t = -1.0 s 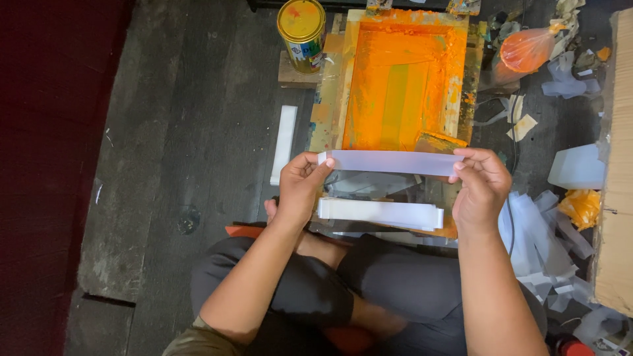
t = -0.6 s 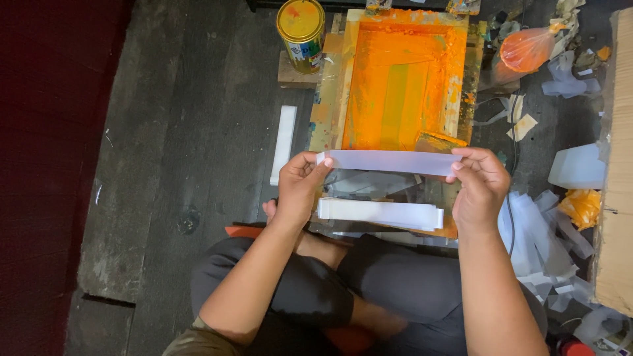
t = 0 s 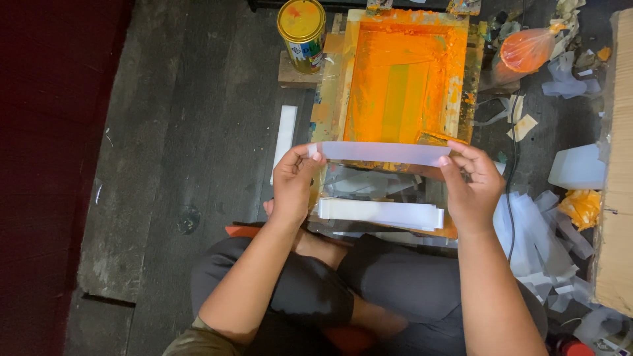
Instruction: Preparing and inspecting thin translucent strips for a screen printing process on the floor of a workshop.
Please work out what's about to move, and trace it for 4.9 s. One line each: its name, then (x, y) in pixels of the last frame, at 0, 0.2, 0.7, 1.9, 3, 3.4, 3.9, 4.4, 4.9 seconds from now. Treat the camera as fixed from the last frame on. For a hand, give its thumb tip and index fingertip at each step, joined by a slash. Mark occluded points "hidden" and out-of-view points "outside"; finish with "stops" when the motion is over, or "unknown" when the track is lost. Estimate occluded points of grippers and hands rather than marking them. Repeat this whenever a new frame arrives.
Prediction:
thin translucent plastic strip: (381, 152) (381, 153) (381, 162) (381, 159) (433, 207) (435, 208) (426, 199) (406, 191) (358, 170)
left hand: (319, 154)/(319, 147) (314, 155)/(315, 148) (316, 159)/(321, 152) (326, 160)/(320, 150) (370, 195)/(369, 181) (375, 203)/(376, 189) (365, 194)/(364, 181) (353, 176)/(347, 166) (304, 152)/(296, 144)
right hand: (443, 158)/(451, 142) (444, 157)/(448, 152) (453, 157)/(454, 164) (436, 162)/(451, 143) (378, 199)/(369, 176) (378, 199)/(368, 182) (385, 194)/(377, 177) (391, 189)/(384, 169) (401, 181)/(396, 162)

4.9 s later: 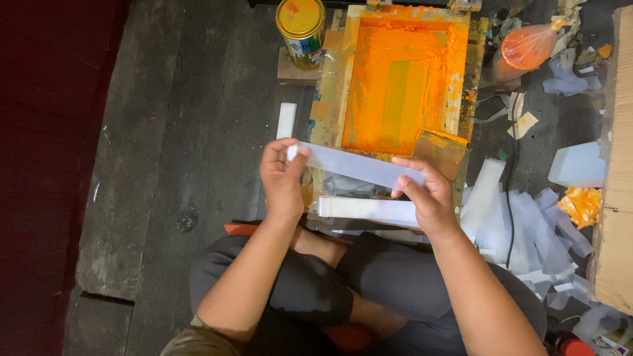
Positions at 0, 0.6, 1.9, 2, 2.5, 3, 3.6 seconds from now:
thin translucent plastic strip: (357, 167) (348, 161) (324, 190) (325, 190) (333, 185) (356, 177) (369, 158)
left hand: (303, 149)/(295, 141) (296, 146)/(279, 133) (368, 193)/(370, 185) (368, 190)/(368, 182) (364, 174)/(352, 177) (356, 172)/(341, 177) (316, 151)/(332, 156)
right hand: (401, 179)/(396, 159) (406, 172)/(402, 156) (370, 198)/(367, 181) (373, 197)/(370, 180) (392, 186)/(389, 170) (416, 173)/(414, 158) (425, 162)/(424, 151)

